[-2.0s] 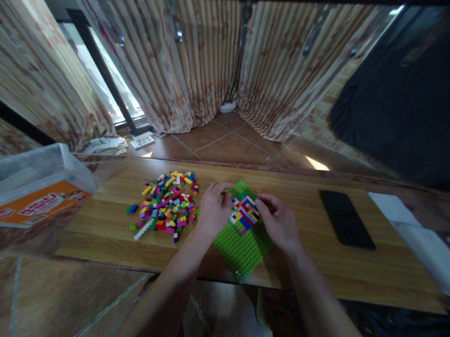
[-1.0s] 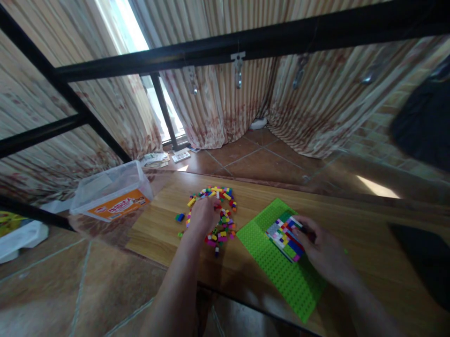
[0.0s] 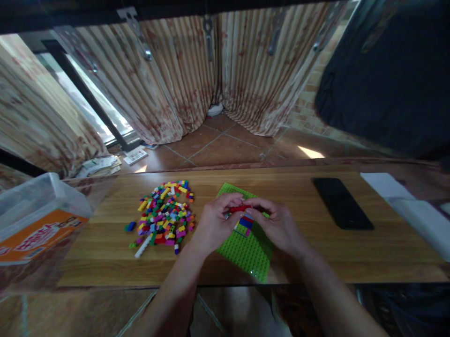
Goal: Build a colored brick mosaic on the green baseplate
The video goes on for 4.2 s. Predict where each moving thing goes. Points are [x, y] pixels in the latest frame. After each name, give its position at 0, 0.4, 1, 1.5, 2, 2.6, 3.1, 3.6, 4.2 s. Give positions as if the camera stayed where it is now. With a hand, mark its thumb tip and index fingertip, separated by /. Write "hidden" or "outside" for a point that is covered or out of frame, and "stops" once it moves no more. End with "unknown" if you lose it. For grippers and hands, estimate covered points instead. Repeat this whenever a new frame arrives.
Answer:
long red brick: [238, 209] [258, 199] [251, 205] [246, 207] stops
left hand: [242, 213]/[245, 201] [223, 201]/[225, 192] [233, 206]/[232, 198] [237, 209]/[239, 203] [243, 214]/[244, 214] [247, 216]/[244, 216] [244, 212]/[244, 216] [246, 213]/[245, 213] [247, 213]/[247, 216]
right hand: [246, 210]/[239, 206] [265, 201]/[261, 202] [259, 209]/[254, 209] [256, 206]/[244, 205] [251, 204]/[242, 202] [248, 203]/[245, 199] [249, 208]/[246, 198] [248, 206]/[246, 202] [247, 205]/[247, 204]

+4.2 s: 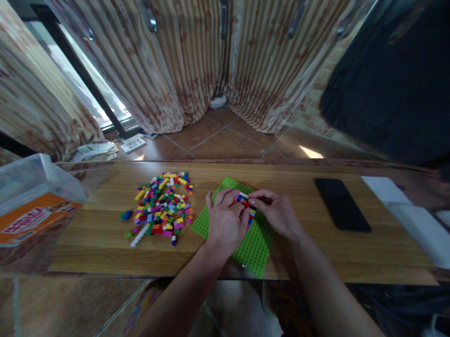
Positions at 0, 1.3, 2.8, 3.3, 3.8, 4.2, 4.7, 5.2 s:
left hand: [248, 208]/[248, 211] [240, 205]/[242, 203] [238, 199]/[237, 193] [238, 199]/[237, 193] [226, 190]/[230, 189] [173, 185]/[175, 186] [159, 191]/[166, 191] unknown
right hand: [248, 200]/[247, 200] [255, 208]/[253, 208] [253, 206]/[251, 208] [251, 206]/[249, 209] [261, 199]/[256, 206] [254, 204]/[250, 206] [190, 235]/[184, 235] [180, 229]/[179, 231]

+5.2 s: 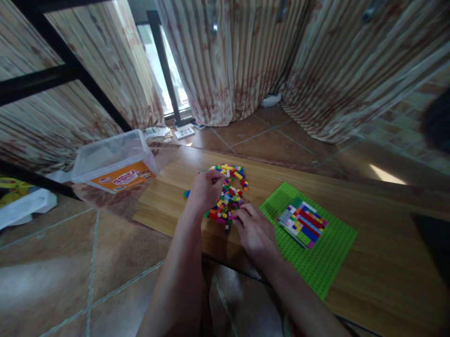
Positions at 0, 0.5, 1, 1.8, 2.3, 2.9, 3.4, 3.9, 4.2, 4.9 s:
small pink brick: [233, 216] [263, 210] [299, 212] [319, 215] [319, 217] [316, 216] [317, 204] [314, 207] [319, 209] [318, 212]
right hand: [234, 218]/[231, 219] [264, 210]/[260, 209] [304, 216]/[294, 213] [327, 218]/[318, 217] [322, 215]/[316, 218] [317, 213]/[315, 218] [331, 212]/[317, 205] [325, 212]/[316, 209] [327, 210]/[317, 208] [326, 213]/[313, 213]

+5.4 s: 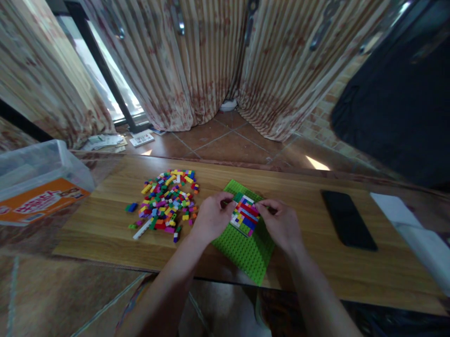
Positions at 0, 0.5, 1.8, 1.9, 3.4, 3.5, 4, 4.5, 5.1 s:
small pink brick: hidden hidden [192, 207] [192, 207] [232, 195] [229, 195] [228, 195] [229, 199] [237, 197]
left hand: [234, 204]/[236, 200] [234, 205]/[237, 201] [190, 210]/[196, 212] [190, 210]/[195, 213] [231, 198]/[236, 194] [230, 197]/[234, 193] [227, 199]/[234, 196] [229, 201]/[236, 198] [237, 197]/[241, 194]
right hand: [257, 204]/[255, 208] [255, 204]/[253, 209] [257, 198]/[255, 204] [256, 198]/[253, 204] [264, 196]/[255, 191] [261, 197]/[252, 195] [251, 205]/[247, 204] [250, 205]/[247, 204] [256, 199]/[252, 195]

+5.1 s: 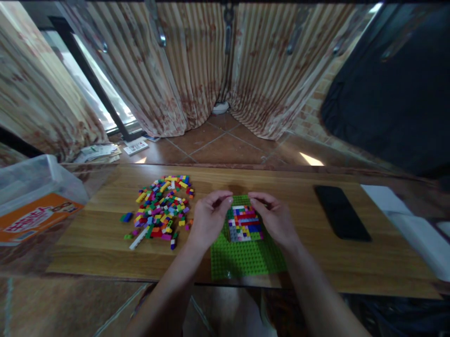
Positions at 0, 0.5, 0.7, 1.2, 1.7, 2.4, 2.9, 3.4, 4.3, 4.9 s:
small pink brick: [231, 199] [235, 200] [237, 201] [249, 206] [247, 207] [246, 209] [247, 208] [246, 209] [246, 199] [246, 199]
left hand: [231, 199]/[234, 196] [240, 199]/[240, 203] [242, 201]/[241, 204] [228, 202]/[232, 203] [236, 201]/[241, 205] [232, 206]/[235, 205] [235, 214]/[237, 211] [235, 215]/[238, 212] [227, 195]/[227, 191] [191, 187]/[195, 185]
right hand: [249, 200]/[246, 196] [237, 206]/[233, 200] [240, 204]/[236, 201] [249, 205]/[248, 204] [247, 206]/[246, 205] [246, 207]/[244, 206] [248, 205]/[244, 207] [248, 206]/[244, 207] [252, 202]/[252, 199] [194, 227]/[190, 229]

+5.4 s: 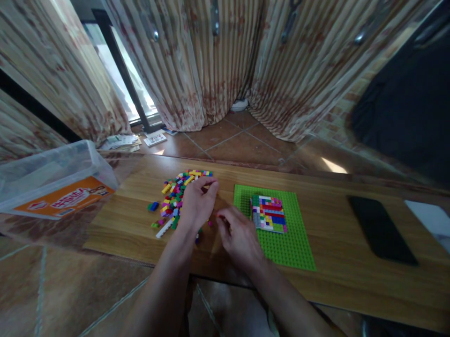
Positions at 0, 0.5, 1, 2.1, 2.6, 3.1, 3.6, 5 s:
small pinkish-red brick: [219, 216] [284, 201] [277, 199] [275, 198] [276, 199] [275, 200] [275, 199] [271, 206]
left hand: [217, 184]/[220, 183] [228, 187]/[230, 184] [236, 192]/[240, 193] [236, 193]/[240, 194] [235, 193]/[240, 193] [239, 196]/[243, 195] [251, 205]/[253, 203] [237, 189]/[236, 184]
right hand: [220, 218]/[214, 221] [285, 201]/[282, 200] [277, 201]/[275, 200] [278, 201]/[276, 199] [277, 202]/[277, 200] [277, 201]/[277, 199] [276, 201]/[277, 198] [283, 197]/[278, 194]

